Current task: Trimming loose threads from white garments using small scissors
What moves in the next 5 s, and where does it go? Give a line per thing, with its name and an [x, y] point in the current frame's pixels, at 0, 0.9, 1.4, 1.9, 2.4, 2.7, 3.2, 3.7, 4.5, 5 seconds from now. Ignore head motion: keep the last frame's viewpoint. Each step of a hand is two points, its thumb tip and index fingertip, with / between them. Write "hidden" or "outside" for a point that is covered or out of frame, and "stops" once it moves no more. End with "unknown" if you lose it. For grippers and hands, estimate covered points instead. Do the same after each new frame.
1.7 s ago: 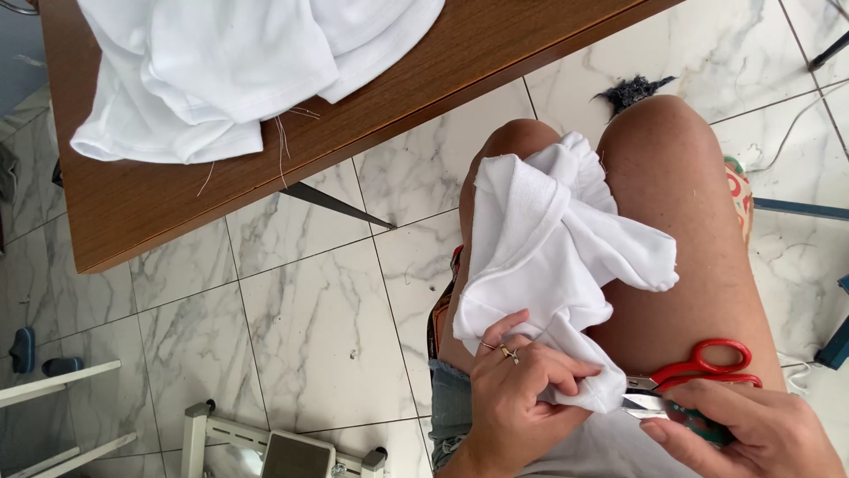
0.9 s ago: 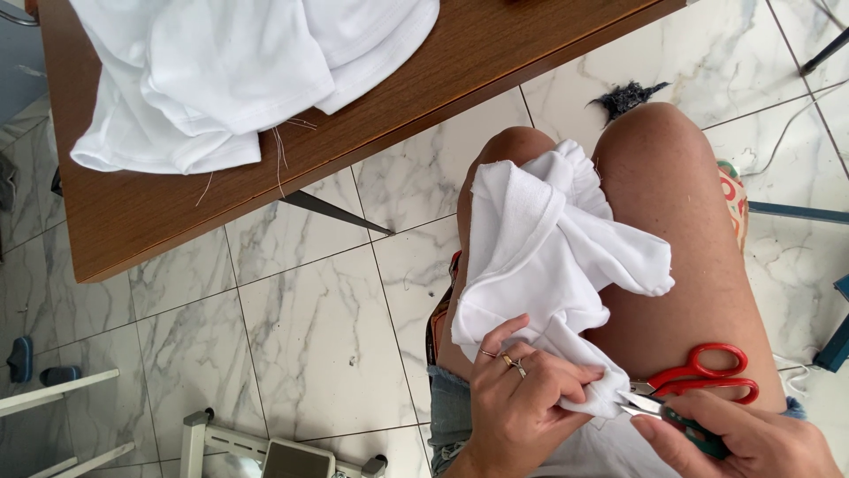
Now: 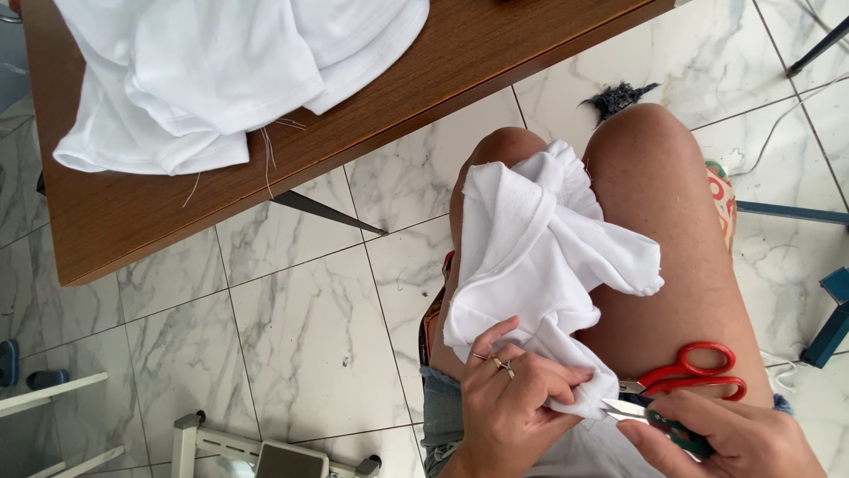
green thread snips: [659, 424] [677, 397] outside [753, 346] [655, 376] [681, 352] [697, 412] [663, 435] [663, 438] [706, 434]
left hand: [599, 378]/[561, 397] [609, 383]/[566, 399] [599, 378]/[556, 395] [581, 369]/[543, 400] [541, 382]/[556, 373] [550, 370]/[547, 379] [593, 389]/[584, 382] [555, 439]/[585, 445] [562, 441]/[588, 453] [558, 427]/[589, 442]
right hand: [629, 433]/[658, 422] [620, 396]/[606, 391] [800, 341]/[799, 304] [690, 332]/[689, 341] [603, 373]/[593, 358] [643, 348]/[657, 385] [646, 407]/[645, 400] [636, 450]/[657, 412] [634, 442]/[665, 413] [651, 477]/[655, 376]

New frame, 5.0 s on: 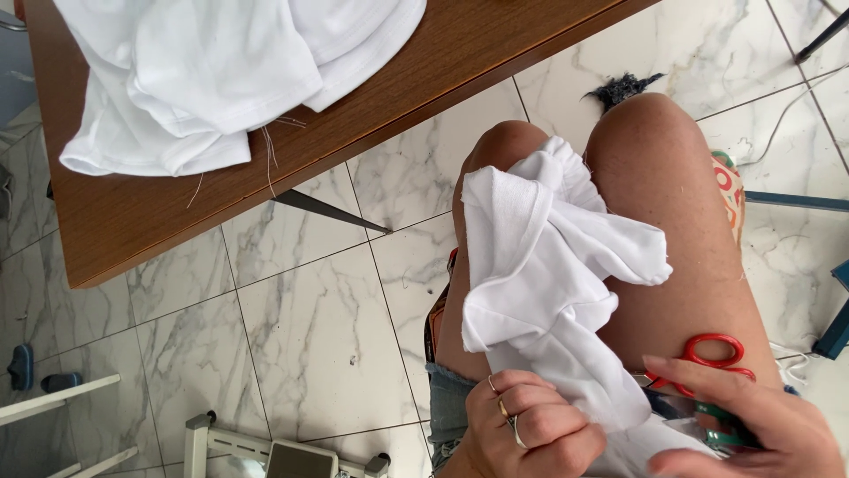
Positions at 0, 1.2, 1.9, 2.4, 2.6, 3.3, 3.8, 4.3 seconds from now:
green thread snips: [714, 425] [674, 393] [663, 395] [684, 371] [697, 360] [670, 395] [670, 390] [664, 385]
left hand: [563, 417]/[594, 432] [609, 357]/[587, 387] [609, 351]/[572, 387] [605, 347]/[558, 382] [609, 366]/[596, 384] [595, 351]/[583, 377] [592, 348]/[587, 374] [589, 344]/[581, 373]
right hand: [657, 469]/[661, 368] [643, 403]/[661, 381] [631, 410]/[656, 380] [639, 384]/[623, 338] [644, 365]/[635, 366] [652, 411]/[661, 379] [651, 400]/[663, 375] [639, 394]/[654, 366]

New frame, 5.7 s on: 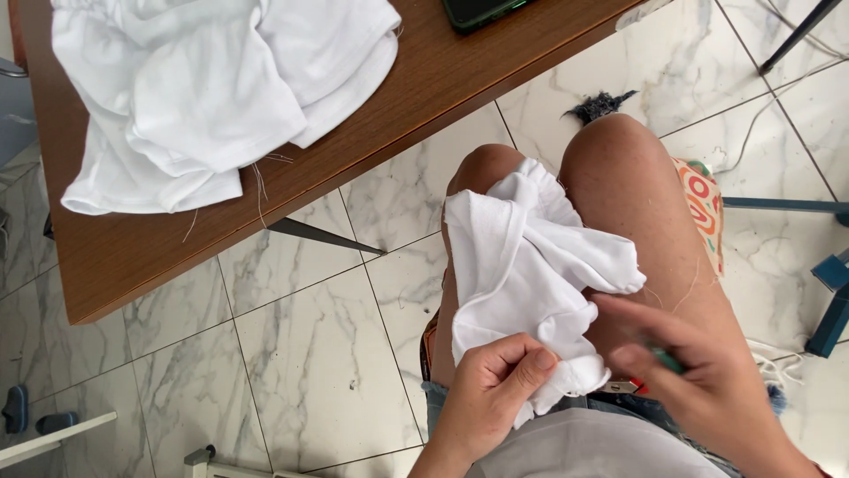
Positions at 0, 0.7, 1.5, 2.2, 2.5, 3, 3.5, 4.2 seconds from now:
white shorts: [527, 280] [540, 265] [534, 248] [531, 232] stops
green thread snips: [663, 357] outside outside outside hidden hidden hidden hidden
red-handled scissors: [637, 385] [637, 385] [637, 385] [651, 379] [642, 384] [654, 412] [775, 397] [708, 374]
left hand: [552, 352]/[546, 385] [505, 234]/[501, 274] [553, 357]/[547, 282] [607, 319]/[614, 291] [605, 321]/[613, 299] [622, 345]/[623, 311] [620, 328]/[611, 293] [616, 324]/[608, 292]
right hand: [618, 353]/[599, 305] outside [609, 232]/[595, 186] [704, 396]/[663, 392] [697, 379]/[670, 361] [687, 453]/[674, 418] [815, 440]/[799, 391] [668, 419]/[738, 362]

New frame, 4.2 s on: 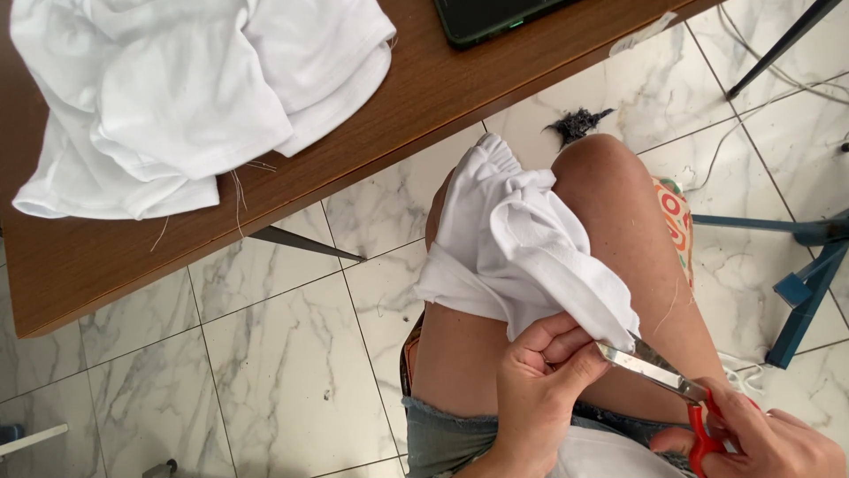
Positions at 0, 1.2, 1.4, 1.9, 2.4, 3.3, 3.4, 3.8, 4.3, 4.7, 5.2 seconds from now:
white shorts: [519, 248] [524, 247] [525, 248] [527, 249] [528, 247] [530, 249] [529, 248] [567, 248] [591, 260] [544, 236] [553, 246]
red-handled scissors: [690, 394] [686, 390] [674, 375] [679, 383] [676, 384] [652, 362] [650, 361] [638, 376] [683, 438] [685, 395] [691, 379]
left hand: [609, 349]/[599, 315] [603, 341]/[576, 287] [609, 346]/[583, 289] [607, 344]/[584, 289] [599, 333]/[565, 278] [615, 339]/[573, 274] [612, 339]/[573, 274] [571, 243]/[566, 198] [550, 192]/[579, 198] [568, 287]/[575, 253] [660, 345]/[637, 278]
right hand: [649, 437]/[716, 381] [656, 447]/[706, 392] [636, 441]/[689, 398] [648, 447]/[679, 390] [647, 445]/[687, 394] [611, 428]/[673, 388] [614, 426]/[666, 382] [618, 428]/[656, 376] [644, 446]/[679, 399] [671, 427]/[718, 402] [646, 440]/[701, 390]

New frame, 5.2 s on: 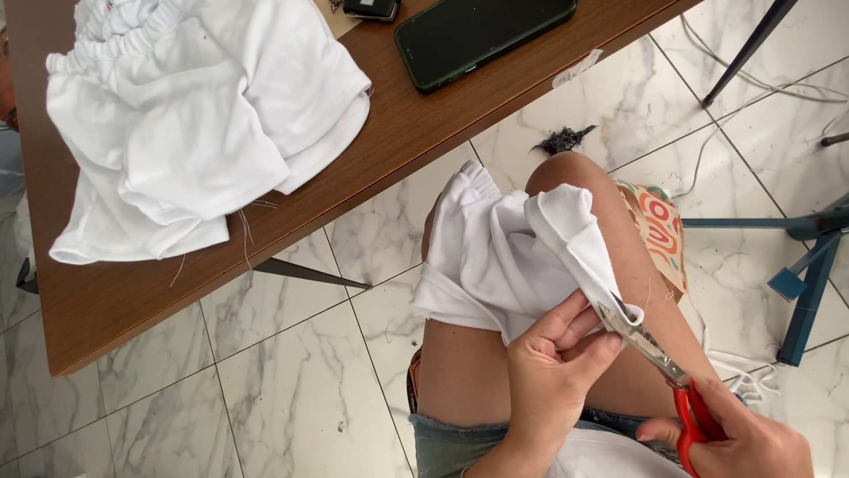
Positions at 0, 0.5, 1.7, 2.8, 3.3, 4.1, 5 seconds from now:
white shorts: [521, 259] [519, 261] [525, 258] [539, 254] [536, 255] [535, 256] [535, 264]
red-handled scissors: [674, 376] [680, 364] [681, 340] [690, 352] [687, 358] [683, 358] [726, 372]
left hand: [620, 340]/[599, 282] [631, 327]/[601, 265] [639, 309]/[623, 257] [642, 301]/[615, 251] [642, 302]/[618, 252] [644, 298]/[618, 253] [595, 338]/[602, 291]
right hand: [642, 441]/[690, 387] [642, 424]/[692, 367] [632, 393]/[698, 347] [646, 411]/[696, 363] [660, 405]/[693, 375] [656, 409]/[694, 370] [682, 418]/[715, 383]

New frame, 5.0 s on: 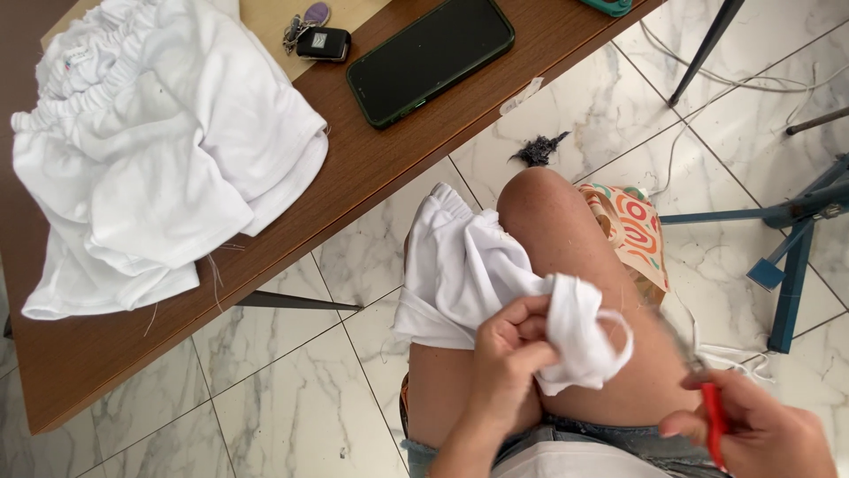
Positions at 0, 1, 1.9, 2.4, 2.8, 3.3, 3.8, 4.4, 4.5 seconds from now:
white shorts: [501, 285] [534, 278] [547, 265] [550, 263] [545, 263] stops
red-handled scissors: [700, 374] [587, 191] [684, 408] [681, 398] [676, 382] [669, 360] stops
left hand: [563, 356]/[568, 308] [601, 371]/[599, 340] [648, 379]/[644, 338] [628, 339]/[598, 280] [638, 341]/[609, 277] [637, 330]/[599, 259] [648, 328]/[619, 254] stops
right hand: [663, 425]/[692, 387] [586, 225]/[598, 214] [647, 452]/[695, 417] [640, 443]/[689, 408] [644, 429]/[686, 393] [642, 410]/[679, 379] [637, 407]/[696, 386] [632, 410]/[682, 375] [633, 411]/[682, 397]

